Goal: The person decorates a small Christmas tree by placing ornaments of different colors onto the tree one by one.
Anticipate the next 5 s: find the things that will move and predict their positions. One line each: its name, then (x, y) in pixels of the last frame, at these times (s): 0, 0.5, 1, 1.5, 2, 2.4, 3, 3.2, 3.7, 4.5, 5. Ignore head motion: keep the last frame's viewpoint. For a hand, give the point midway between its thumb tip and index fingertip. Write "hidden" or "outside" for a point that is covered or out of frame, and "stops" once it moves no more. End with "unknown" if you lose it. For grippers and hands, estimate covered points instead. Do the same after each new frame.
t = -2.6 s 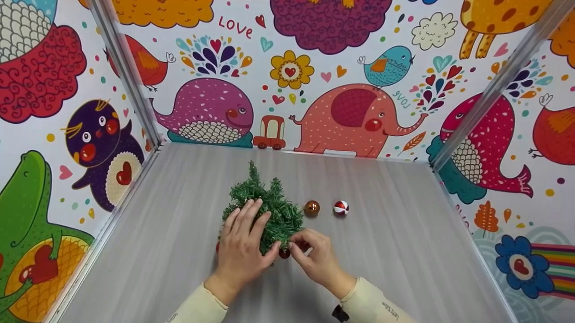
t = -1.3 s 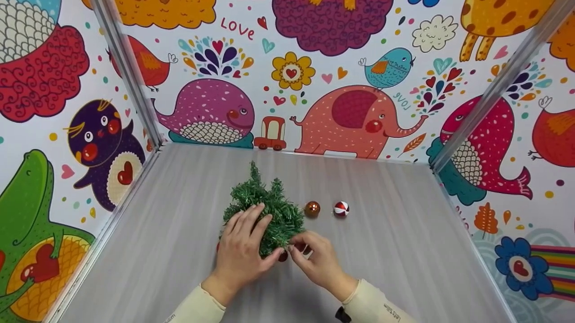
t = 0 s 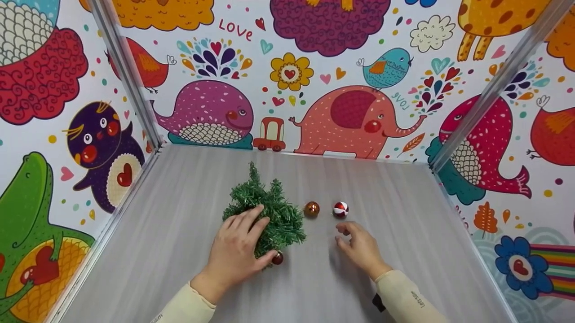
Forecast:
red and white ball ornament: (341, 210) (341, 210) (340, 209) (339, 209) (341, 209) (341, 210) (341, 210) (341, 210) (339, 214) (323, 236) (318, 246)
left hand: (272, 239) (270, 241) (268, 244) (264, 245) (260, 245) (255, 244) stops
right hand: (336, 237) (346, 226) (342, 212) (339, 213) (342, 214) (343, 214) (343, 214) (343, 215) (341, 219) (327, 243) (322, 253)

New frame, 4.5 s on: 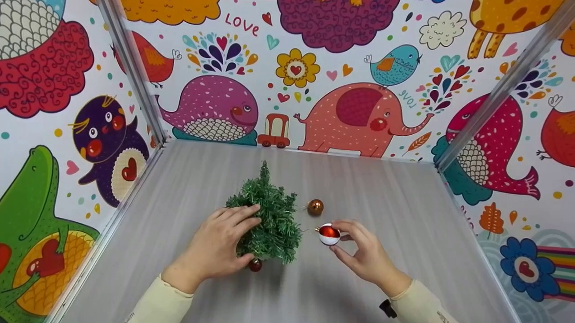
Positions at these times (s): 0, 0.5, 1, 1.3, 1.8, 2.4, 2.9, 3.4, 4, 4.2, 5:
red and white ball ornament: (329, 234) (323, 244) (315, 253) (312, 254) (307, 256) (302, 259) (300, 260) (297, 271) (279, 275) (286, 275) (279, 276)
left hand: (258, 242) (258, 243) (259, 241) (258, 242) (258, 243) (275, 251) (282, 259) (276, 258) (283, 260) stops
right hand: (331, 241) (327, 251) (318, 258) (313, 259) (309, 261) (304, 263) (303, 265) (300, 274) (300, 270) (297, 267) (286, 267)

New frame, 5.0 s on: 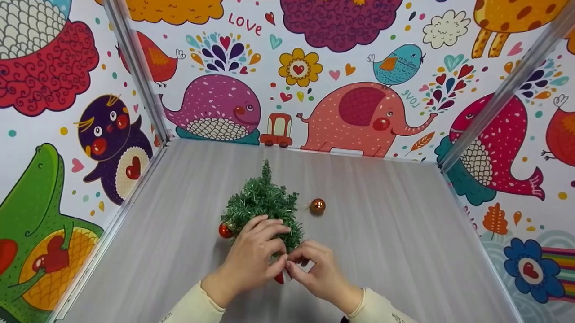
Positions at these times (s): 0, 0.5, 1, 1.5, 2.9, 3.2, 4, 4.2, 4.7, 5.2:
red and white ball ornament: (280, 275) (277, 271) (278, 265) (278, 265) (274, 266) (275, 263) (278, 267) stops
left hand: (283, 260) (272, 265) (271, 254) (272, 252) (269, 249) (270, 248) (271, 251) (270, 249) (270, 250) (274, 251)
right hand: (287, 266) (286, 269) (284, 259) (284, 255) (282, 256) (284, 253) (283, 257) (283, 258) (282, 258) (288, 258)

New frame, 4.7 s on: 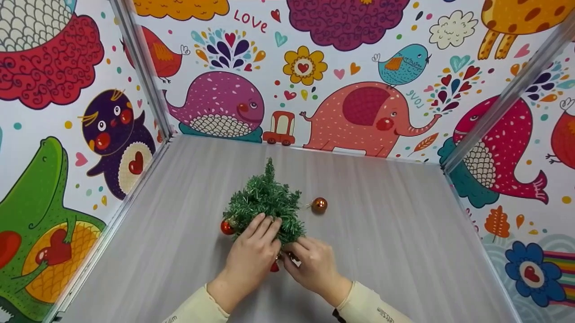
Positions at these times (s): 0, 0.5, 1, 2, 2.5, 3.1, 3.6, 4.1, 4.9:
red and white ball ornament: (276, 266) (276, 266) (251, 266) stops
left hand: (271, 248) (276, 248) (281, 241) (278, 242) (278, 241) (275, 242) (276, 242) (272, 244) (264, 243)
right hand: (283, 256) (289, 256) (313, 247) (336, 233) (337, 227) (334, 221) (329, 214) (321, 210) (322, 209)

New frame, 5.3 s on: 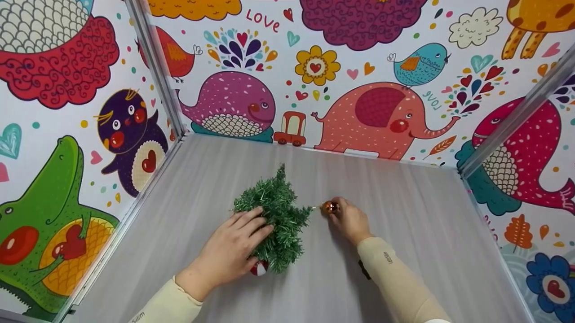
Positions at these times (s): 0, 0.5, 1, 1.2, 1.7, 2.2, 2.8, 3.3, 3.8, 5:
shiny copper ball ornament: (329, 208) (330, 209) (330, 209) (331, 209) (338, 212) (341, 219) (335, 233) (321, 247) (314, 252) (304, 257)
left hand: (265, 247) (263, 248) (264, 248) (264, 249) (264, 248) (264, 248) (264, 249) (265, 248) (266, 251) (280, 250)
right hand: (331, 212) (331, 213) (332, 213) (334, 214) (339, 218) (342, 225) (337, 239) (325, 253) (318, 258) (307, 262)

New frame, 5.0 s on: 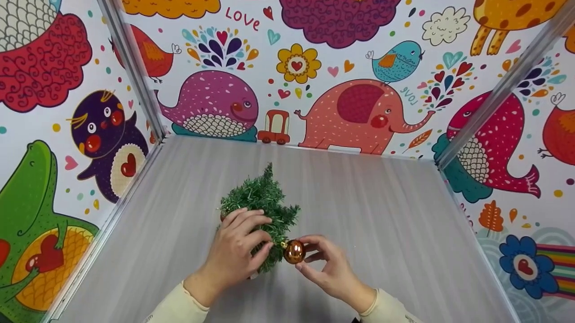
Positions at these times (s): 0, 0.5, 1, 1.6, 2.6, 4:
shiny copper ball ornament: (294, 251) (282, 264) (287, 260) (290, 260) (291, 253) (294, 253)
right hand: (297, 256) (296, 253) (282, 254) (292, 252) (289, 241) (292, 236)

